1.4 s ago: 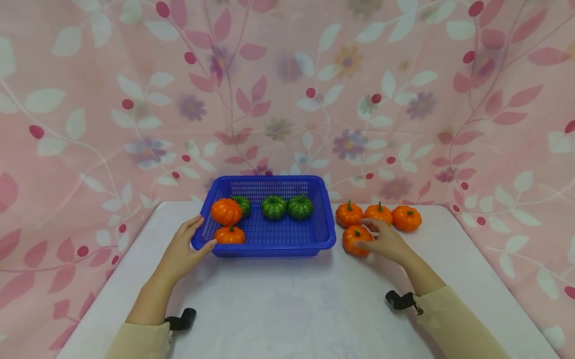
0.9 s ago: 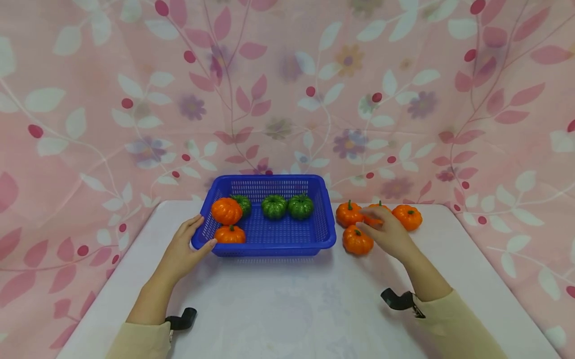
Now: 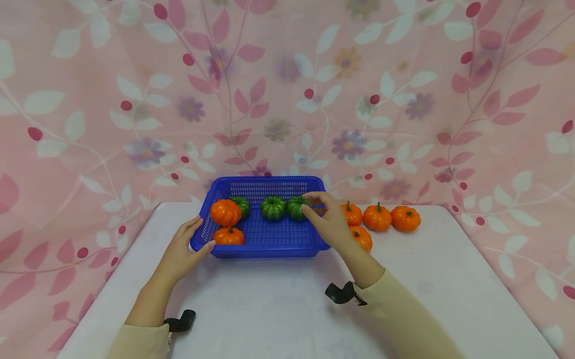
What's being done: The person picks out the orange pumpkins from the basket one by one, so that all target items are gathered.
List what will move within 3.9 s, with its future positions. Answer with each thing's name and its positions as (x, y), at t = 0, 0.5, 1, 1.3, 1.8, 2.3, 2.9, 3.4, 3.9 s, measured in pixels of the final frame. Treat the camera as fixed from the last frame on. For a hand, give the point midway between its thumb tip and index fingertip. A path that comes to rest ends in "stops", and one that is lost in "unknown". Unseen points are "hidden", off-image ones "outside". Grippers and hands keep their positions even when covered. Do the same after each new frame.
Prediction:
orange pumpkin: (226, 212) (226, 212) (226, 212) (224, 212) (224, 213) (225, 212) (242, 190) (276, 186) (342, 186)
right hand: (299, 203) (251, 198) (228, 201) (226, 205) (225, 209) (226, 208) (244, 188) (279, 185) (348, 185)

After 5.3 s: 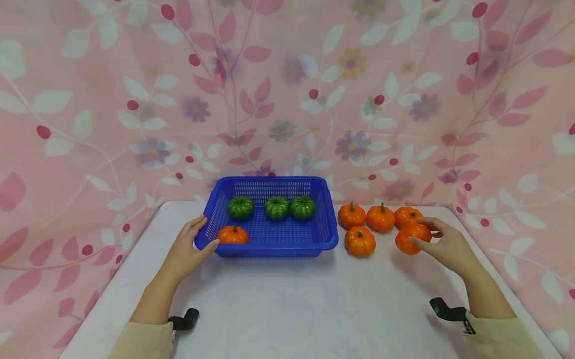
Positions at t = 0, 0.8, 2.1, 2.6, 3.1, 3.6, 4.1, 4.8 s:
orange pumpkin: (412, 238) (404, 246) (392, 246) stops
right hand: (413, 230) (399, 238) (389, 242) (388, 241) (388, 240) (380, 218) (320, 207) (251, 209)

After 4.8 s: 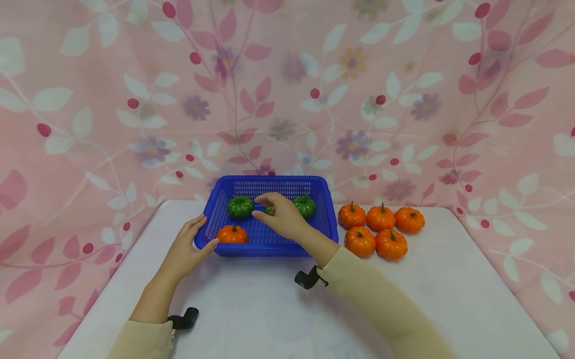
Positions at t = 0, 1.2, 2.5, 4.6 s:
orange pumpkin: (232, 236) (231, 236) (248, 211) (428, 242)
right hand: (251, 209) (226, 230) (247, 205) (431, 238)

